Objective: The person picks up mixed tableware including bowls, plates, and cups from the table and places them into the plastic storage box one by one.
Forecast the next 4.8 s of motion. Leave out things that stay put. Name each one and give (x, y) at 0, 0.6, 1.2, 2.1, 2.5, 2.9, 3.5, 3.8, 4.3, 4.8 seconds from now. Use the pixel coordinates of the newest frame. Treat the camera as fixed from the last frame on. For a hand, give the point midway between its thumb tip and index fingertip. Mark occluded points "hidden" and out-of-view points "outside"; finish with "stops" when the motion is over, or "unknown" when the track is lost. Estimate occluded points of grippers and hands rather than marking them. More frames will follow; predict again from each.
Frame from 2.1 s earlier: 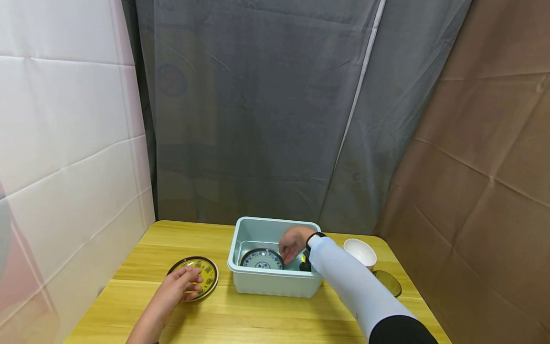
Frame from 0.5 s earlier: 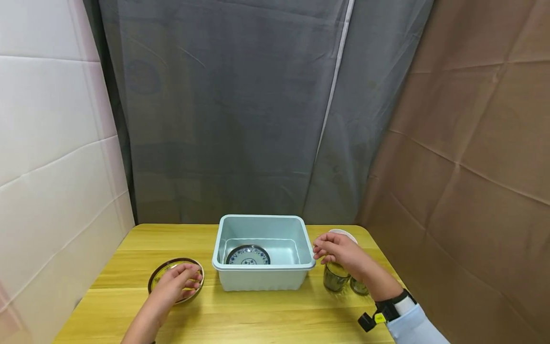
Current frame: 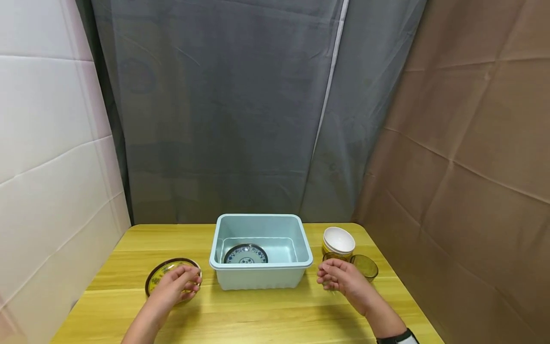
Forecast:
left hand: (205, 271) (208, 275) (203, 273) (156, 277) (157, 282) (156, 282) (151, 277) (150, 274) (147, 273) (149, 268)
right hand: (327, 268) (324, 275) (323, 278) (322, 283) (321, 286) (322, 287) (321, 289) (321, 289) (323, 285) (328, 280)

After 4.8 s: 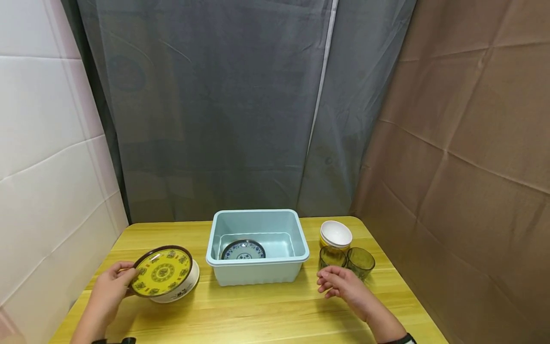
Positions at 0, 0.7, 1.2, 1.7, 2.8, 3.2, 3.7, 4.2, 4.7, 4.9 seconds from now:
yellow patterned plate with brown rim: (162, 272) (180, 277) (201, 282) (231, 284) (263, 286) (263, 286) (264, 288) (266, 287) (275, 276) (279, 268)
left hand: (146, 266) (166, 266) (190, 268) (218, 269) (247, 273) (248, 272) (249, 274) (245, 273) (222, 272) (212, 273)
right hand: (324, 274) (318, 274) (303, 277) (288, 277) (287, 272) (287, 273) (285, 276) (287, 276) (299, 269) (304, 260)

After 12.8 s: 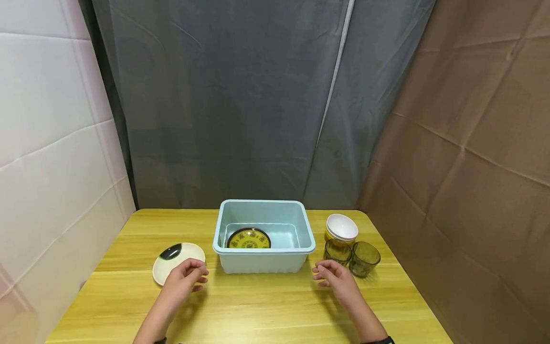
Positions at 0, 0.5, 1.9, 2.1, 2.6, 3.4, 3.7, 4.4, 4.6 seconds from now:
cream plate with dark green patch: (178, 262) (178, 262) (180, 265) (179, 264) (178, 263) (164, 256) (166, 252) (187, 246) (199, 246)
left hand: (211, 267) (214, 269) (162, 266) (161, 267) (159, 264) (143, 257) (144, 252) (169, 243) (181, 242)
right hand: (323, 266) (323, 268) (324, 271) (324, 271) (325, 272) (334, 268) (337, 261) (327, 255) (320, 253)

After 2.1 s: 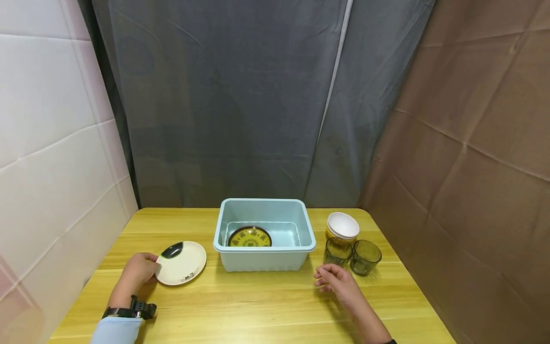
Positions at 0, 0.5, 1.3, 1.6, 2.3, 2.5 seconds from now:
cream plate with dark green patch: (180, 263) (179, 262) (166, 254) (168, 251) (188, 245) (200, 245)
left hand: (163, 266) (161, 262) (145, 255) (146, 250) (169, 242) (182, 240)
right hand: (324, 270) (326, 271) (334, 266) (337, 260) (328, 253) (320, 252)

